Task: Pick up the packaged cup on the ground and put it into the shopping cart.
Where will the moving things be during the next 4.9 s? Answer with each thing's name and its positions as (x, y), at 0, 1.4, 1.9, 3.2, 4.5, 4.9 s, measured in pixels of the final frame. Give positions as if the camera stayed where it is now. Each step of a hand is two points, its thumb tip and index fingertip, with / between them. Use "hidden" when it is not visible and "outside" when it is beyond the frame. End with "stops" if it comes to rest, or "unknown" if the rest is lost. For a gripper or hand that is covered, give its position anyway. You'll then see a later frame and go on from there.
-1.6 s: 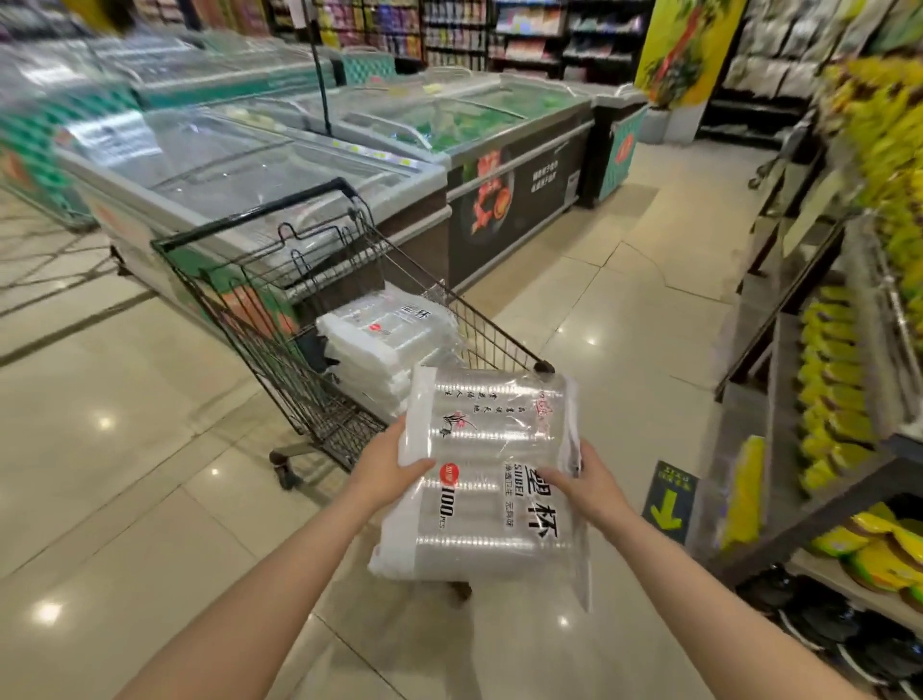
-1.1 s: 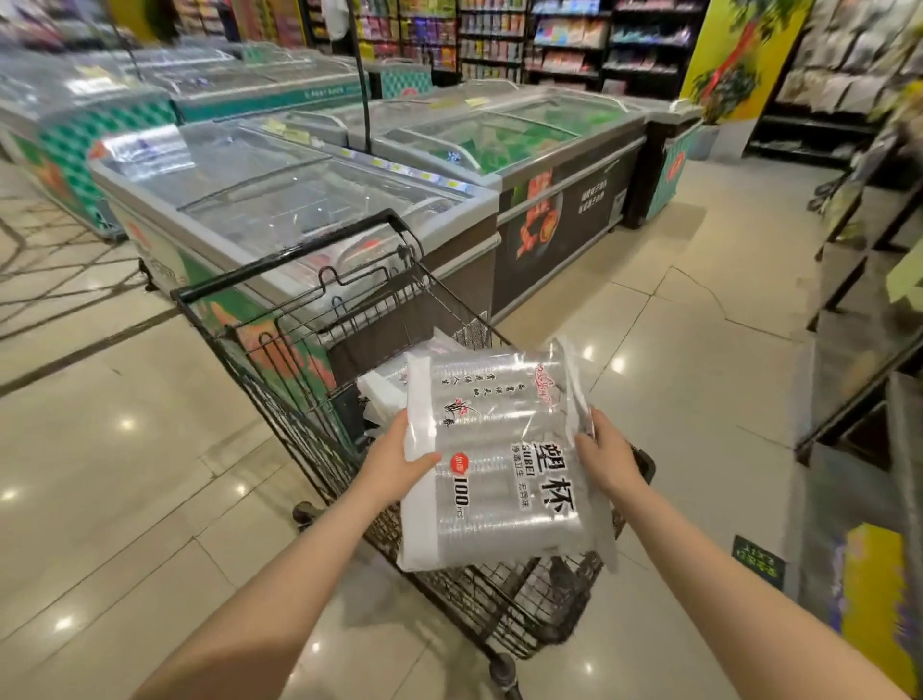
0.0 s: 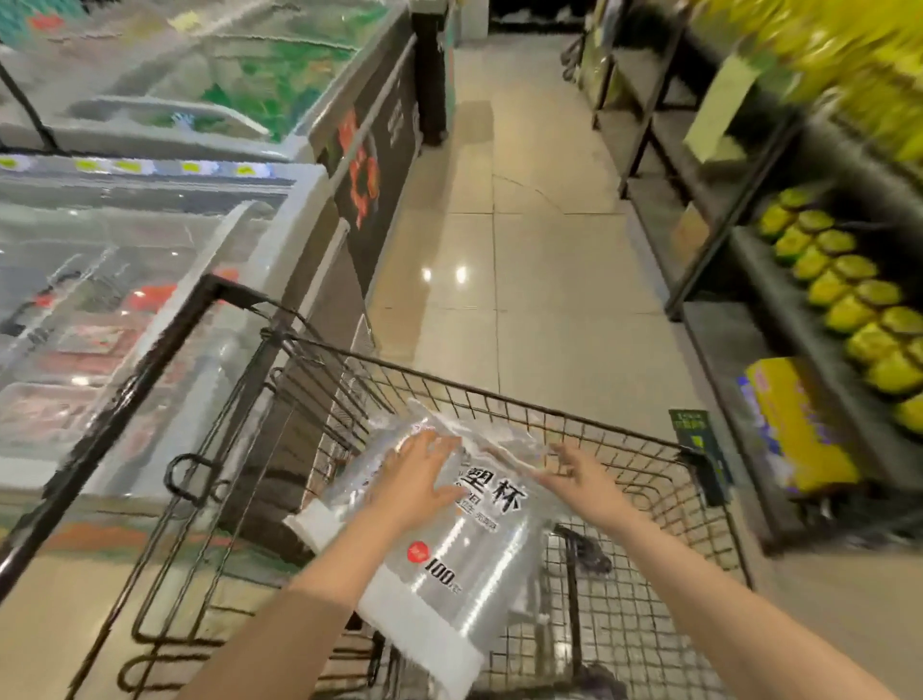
clear pack of plastic cups: (440, 541) (428, 468) stops
left hand: (468, 484)/(460, 430) (724, 551)/(716, 488) outside outside outside outside
right hand: (522, 471)/(545, 445) (849, 655)/(898, 615) unknown

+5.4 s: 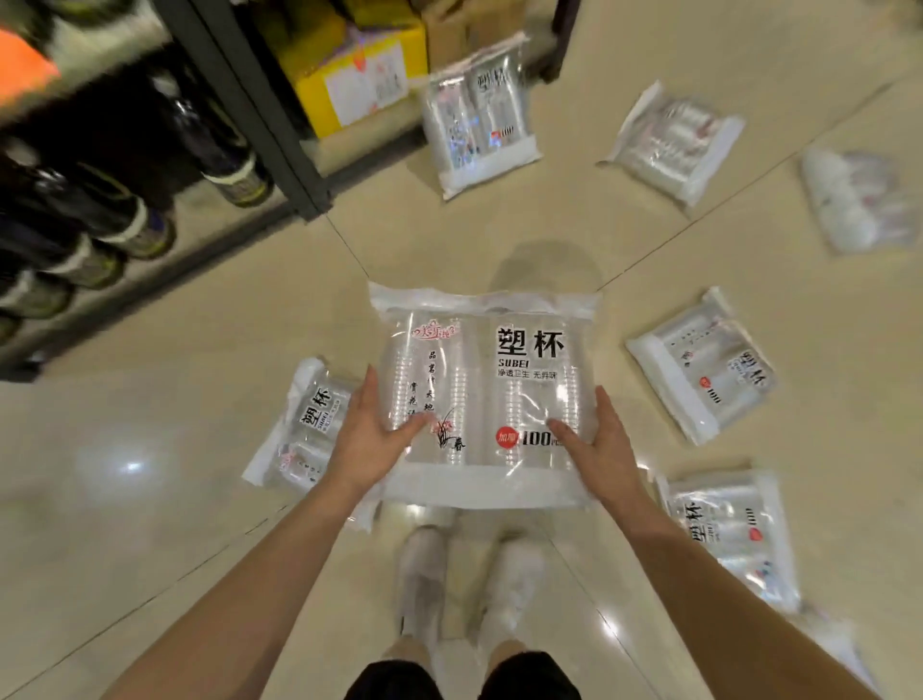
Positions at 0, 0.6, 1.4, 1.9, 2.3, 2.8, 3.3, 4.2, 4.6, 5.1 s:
clear pack of plastic cups: (485, 400) outside hidden hidden hidden hidden hidden hidden outside hidden
right hand: (548, 418)/(599, 384) (52, 248)/(312, 140) unknown

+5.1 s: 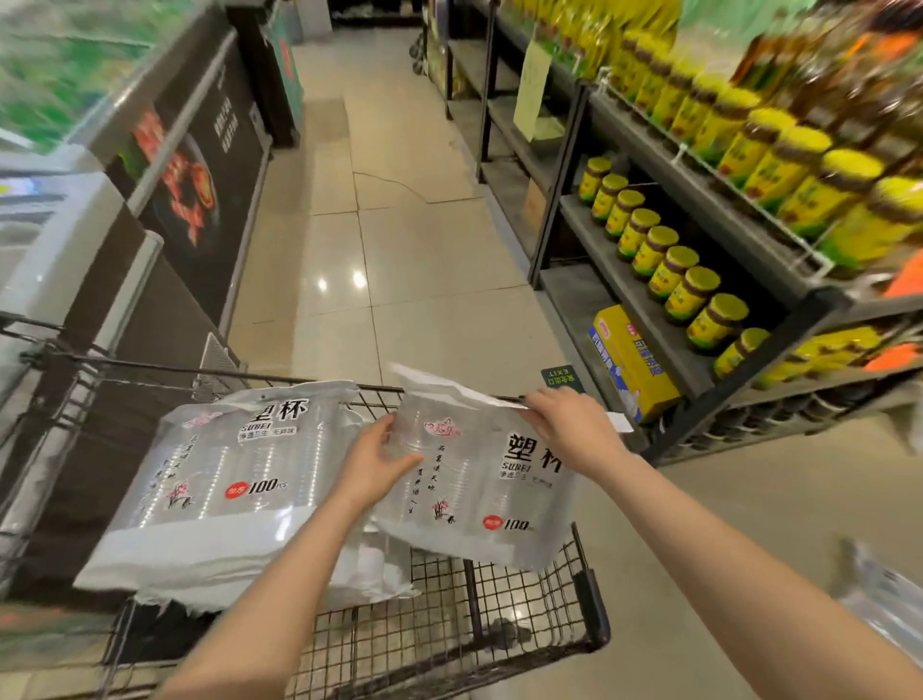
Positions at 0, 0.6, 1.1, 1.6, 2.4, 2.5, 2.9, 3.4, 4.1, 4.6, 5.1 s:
clear pack of plastic cups: (483, 473) (511, 501) (524, 502) (542, 524) stops
clear pack of plastic cups: (887, 603) (887, 603) (887, 603) (887, 603) (887, 603) (887, 603) (887, 603) (887, 603) (887, 603) (912, 621) outside
left hand: (424, 455)/(396, 416) (505, 514)/(498, 471) (518, 498)/(520, 463) (677, 464)/(668, 421) outside outside outside outside outside (892, 608)/(856, 568) outside
right hand: (521, 409)/(528, 413) (559, 495)/(550, 497) (552, 504)/(562, 469) (774, 556)/(787, 511) outside outside outside outside outside outside outside

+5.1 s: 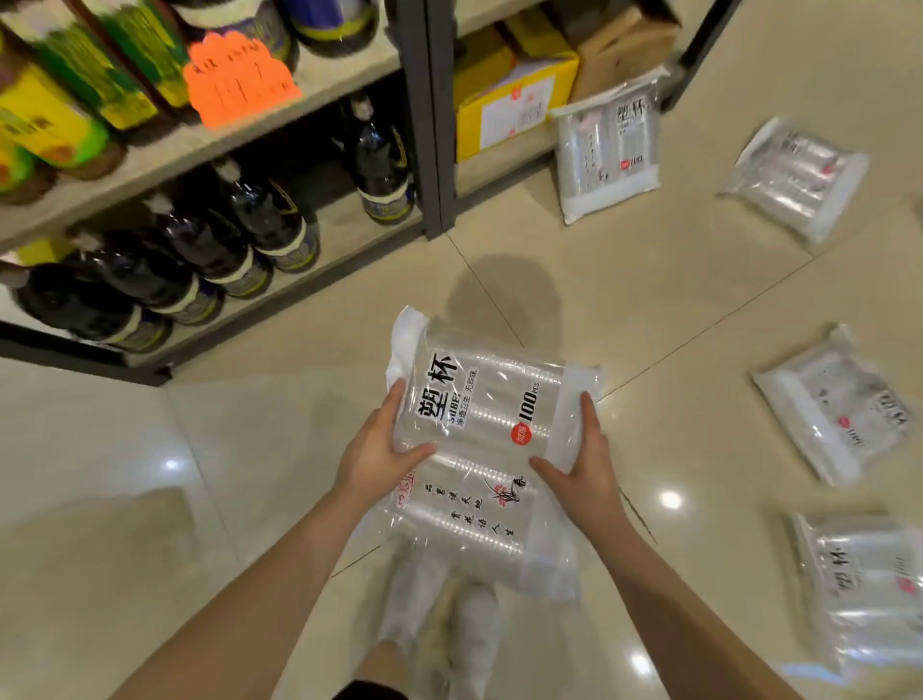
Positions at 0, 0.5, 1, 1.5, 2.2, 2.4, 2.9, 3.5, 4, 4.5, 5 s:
clear pack of plastic cups: (483, 455) (312, 552) hidden hidden hidden hidden hidden hidden outside outside hidden
left hand: (435, 443)/(399, 377) (52, 513)/(8, 420) unknown
right hand: (532, 457)/(585, 393) (444, 552)/(568, 336) unknown

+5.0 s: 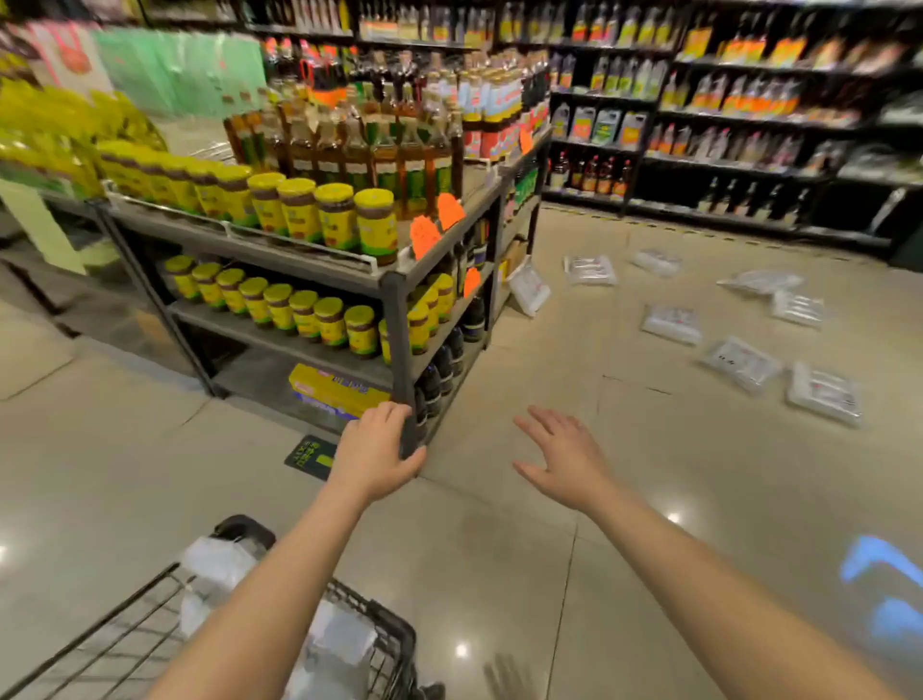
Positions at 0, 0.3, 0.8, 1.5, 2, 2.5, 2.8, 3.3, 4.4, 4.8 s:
clear pack of plastic cups: (825, 393) (825, 393) (825, 393) (825, 393) (825, 393) (825, 393) (825, 393) (825, 393) (868, 338) outside
left hand: (425, 448)/(407, 414) (610, 390)/(595, 358) (826, 328)/(816, 301) (874, 266)/(873, 250) outside outside/(922, 249) (919, 259)/(906, 253) (873, 292)/(853, 288) (860, 329)/(830, 320) (918, 263)/(881, 258)
right hand: (514, 458)/(516, 413) (726, 410)/(733, 364) outside outside outside outside outside outside (882, 329)/(882, 320) outside

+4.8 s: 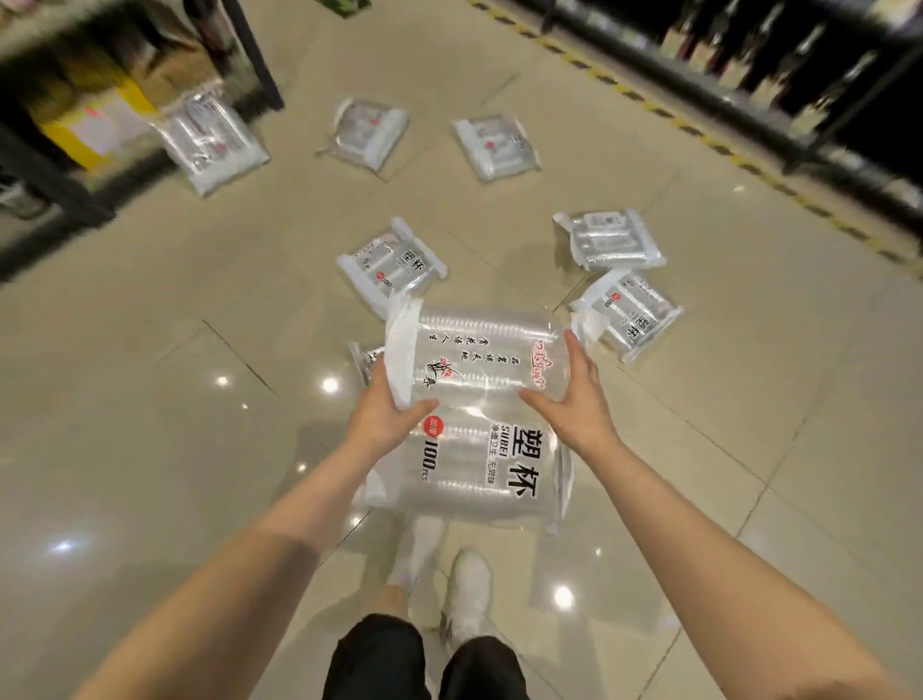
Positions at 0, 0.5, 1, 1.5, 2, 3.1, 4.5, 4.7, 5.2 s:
clear pack of plastic cups: (473, 416) (89, 430) outside outside outside outside outside outside outside
left hand: (437, 400)/(389, 348) outside outside unknown
right hand: (520, 389)/(568, 329) (127, 358)/(159, 234) outside outside outside outside outside outside outside

